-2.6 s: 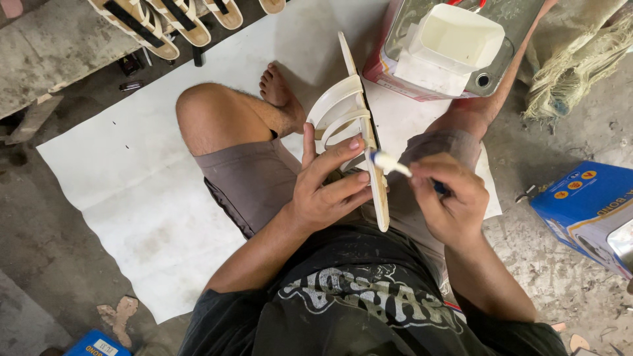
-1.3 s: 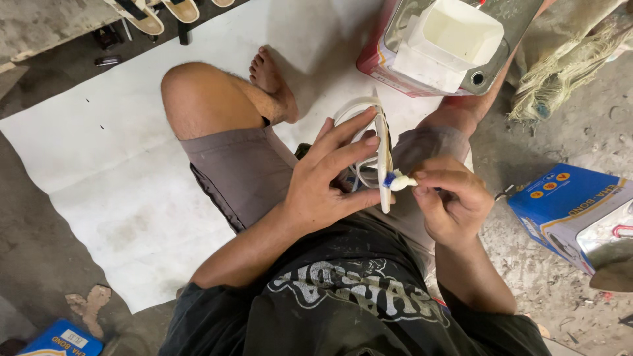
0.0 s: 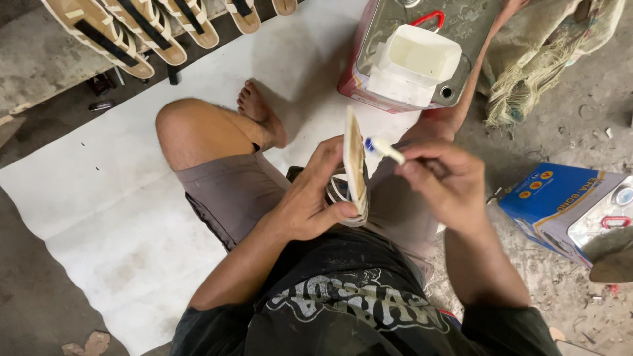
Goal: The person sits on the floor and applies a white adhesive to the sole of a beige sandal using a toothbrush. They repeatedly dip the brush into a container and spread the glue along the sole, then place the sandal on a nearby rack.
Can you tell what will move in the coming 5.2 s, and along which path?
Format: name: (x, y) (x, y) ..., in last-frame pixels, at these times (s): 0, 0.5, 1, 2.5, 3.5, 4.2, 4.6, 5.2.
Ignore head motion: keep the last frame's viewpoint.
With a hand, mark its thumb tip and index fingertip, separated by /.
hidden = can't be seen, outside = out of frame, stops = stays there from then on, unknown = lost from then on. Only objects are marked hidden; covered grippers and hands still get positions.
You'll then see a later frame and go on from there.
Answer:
white and blue toothbrush: (400, 157) (395, 171) (400, 169) (400, 198) (385, 211) (457, 96) (439, 60) (386, 170)
beige sandal with white straps: (354, 168) (359, 179) (358, 194) (344, 191) (340, 193) (346, 224) (332, 184) (343, 180)
left hand: (355, 213)/(338, 146) (359, 227)/(351, 154) (357, 225)/(356, 146) (323, 183)/(326, 122) (302, 166)/(313, 115) (310, 191)/(353, 153) (308, 186)/(315, 126) (341, 198)/(318, 120)
right hand: (409, 165)/(408, 150) (398, 177)/(403, 167) (403, 172)/(409, 163) (402, 194)/(409, 187) (392, 207)/(395, 199) (448, 91)/(445, 86) (452, 64)/(453, 59) (390, 176)/(391, 169)

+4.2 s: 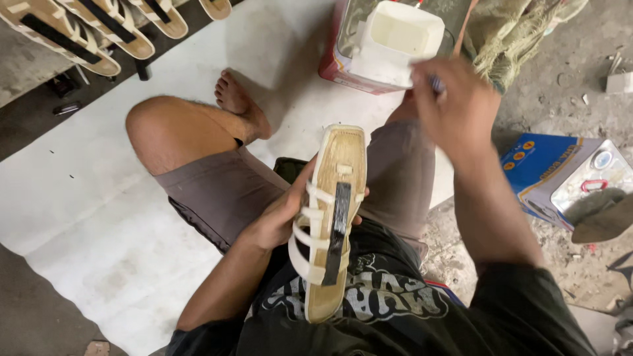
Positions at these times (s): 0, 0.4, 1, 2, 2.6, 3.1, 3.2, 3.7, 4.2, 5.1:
white and blue toothbrush: (431, 81) (412, 44) (367, 163) (401, 68) (416, 73) (426, 88) (417, 103) (380, 171) stops
beige sandal with white straps: (331, 222) (314, 182) (324, 178) (336, 243) (312, 186) (311, 172) (307, 168) (315, 152) (322, 155) (324, 150)
left hand: (290, 194)/(333, 149) (288, 187)/(292, 124) (323, 198)/(292, 118) (321, 263)/(334, 175) (300, 212)/(291, 150) (311, 198)/(271, 124) (310, 195)/(269, 122) (322, 190)/(270, 98) (327, 197)/(277, 101) (336, 200)/(283, 99)
right hand: (422, 76)/(419, 72) (425, 47)/(425, 42) (372, 168)/(372, 161) (414, 76)/(414, 68) (427, 77)/(426, 74) (433, 92)/(432, 87) (423, 107)/(422, 100) (385, 175)/(383, 166) (383, 178)/(380, 170) (380, 172)/(383, 166)

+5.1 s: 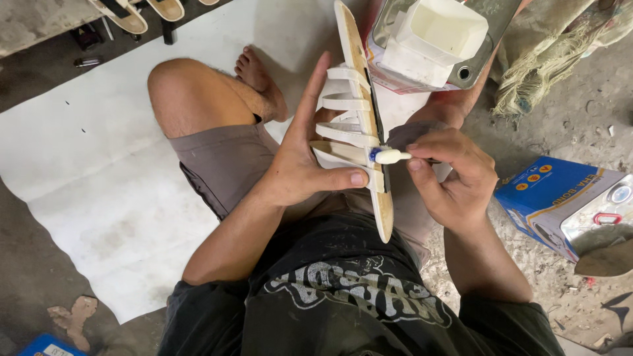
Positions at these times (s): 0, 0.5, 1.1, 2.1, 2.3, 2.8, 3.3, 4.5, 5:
white and blue toothbrush: (409, 156) (413, 180) (415, 173) (408, 174) (407, 171) (431, 163) (445, 170) (431, 142) (466, 37)
beige sandal with white straps: (360, 124) (349, 115) (335, 102) (356, 151) (364, 158) (339, 141) (322, 57) (344, 112) (354, 116)
left hand: (365, 178)/(322, 63) (357, 161)/(300, 58) (357, 160)/(279, 59) (363, 183)/(341, 113) (378, 170)/(373, 133) (348, 162)/(333, 110) (326, 84)/(317, 29) (345, 128)/(330, 85) (356, 133)/(351, 95)
right hand: (413, 155)/(419, 149) (416, 175)/(420, 168) (421, 172)/(426, 163) (399, 165)/(416, 156) (394, 173)/(405, 160) (421, 175)/(433, 153) (444, 187)/(445, 174) (430, 156)/(438, 143) (474, 36)/(470, 29)

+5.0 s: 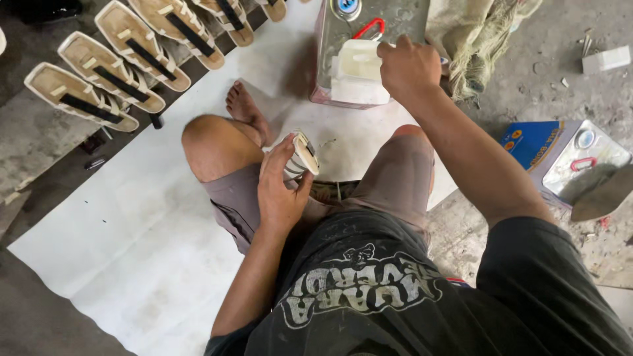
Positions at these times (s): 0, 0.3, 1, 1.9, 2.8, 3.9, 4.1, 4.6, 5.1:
white and blue toothbrush: (380, 61) (391, 76) (348, 167) (357, 131) (356, 153) (382, 93) (384, 57) (391, 101) (351, 163)
beige sandal with white straps: (302, 156) (287, 146) (307, 139) (325, 176) (306, 197) (308, 176) (317, 188) (305, 168) (307, 172)
left hand: (310, 169)/(291, 141) (299, 163)/(277, 148) (322, 171)/(312, 177) (326, 189)/(311, 138) (290, 168)/(274, 103) (272, 144)/(265, 105) (285, 170)/(295, 142) (283, 164)/(268, 128) (306, 181)/(267, 124)
right hand: (386, 59)/(381, 55) (406, 79)/(404, 75) (354, 171)/(352, 164) (367, 139)/(369, 129) (362, 152)/(364, 147) (389, 103)/(386, 95) (391, 61)/(388, 56) (401, 105)/(398, 98) (357, 166)/(355, 160)

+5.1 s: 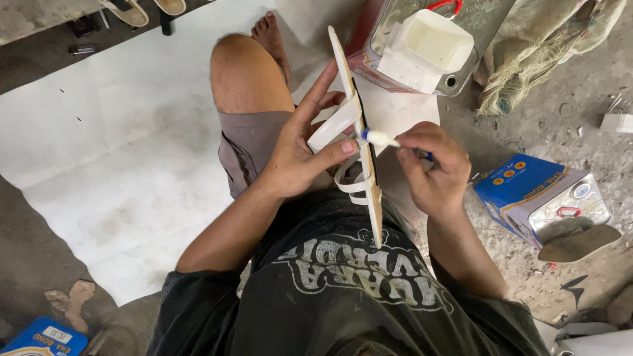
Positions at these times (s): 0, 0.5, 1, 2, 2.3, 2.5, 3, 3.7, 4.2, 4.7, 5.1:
white and blue toothbrush: (398, 144) (405, 153) (400, 174) (469, 49) (390, 3) (299, 27) (306, 1) (342, 13) (387, 58) (365, 66) (285, 65)
beige sandal with white straps: (356, 138) (355, 142) (350, 131) (344, 124) (305, 106) (289, 117) (83, 71) (76, 23) outside stops
left hand: (354, 148)/(329, 68) (354, 152)/(328, 71) (351, 140)/(314, 66) (337, 159)/(313, 109) (265, 156)/(207, 128) (252, 148)/(178, 106) (113, 81)/(40, 92) (92, 50)/(36, 61) unknown
right hand: (402, 149)/(404, 142) (411, 154)/(412, 147) (404, 174)/(406, 168) (440, 96)/(427, 109) (363, 54)/(362, 70) (292, 75)/(293, 83) (276, 51)/(292, 27) (320, 54)/(331, 40) (361, 88)/(370, 81) (347, 90)/(354, 82) (259, 101)/(256, 79)

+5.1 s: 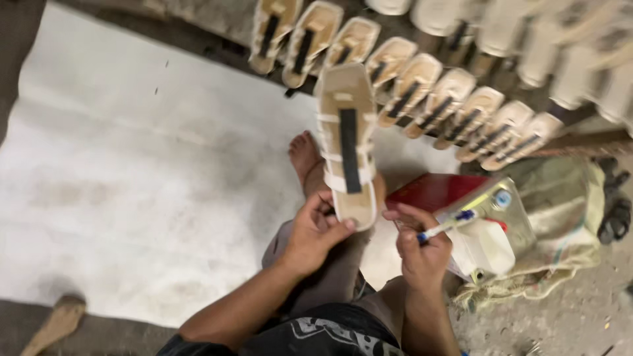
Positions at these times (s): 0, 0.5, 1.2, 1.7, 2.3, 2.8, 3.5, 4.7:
white and blue toothbrush: (443, 226) (491, 323) (517, 255) (525, 301) (477, 333) (481, 350) outside (507, 353)
beige sandal with white straps: (347, 144) (444, 260) (420, 305) (453, 285) (480, 298) (482, 299) (481, 303) (508, 352)
left hand: (346, 219)/(340, 194) (434, 261)/(450, 217) (422, 304)/(412, 264) (448, 313)/(447, 257) (456, 341)/(480, 341) (459, 344)/(482, 344) (454, 337)/(488, 338) outside/(514, 319)
right hand: (407, 230)/(406, 211) (444, 321)/(446, 307) (522, 265)/(518, 253) (531, 315)/(531, 303) (477, 342)/(485, 334) (481, 355)/(491, 351) outside outside/(513, 354)

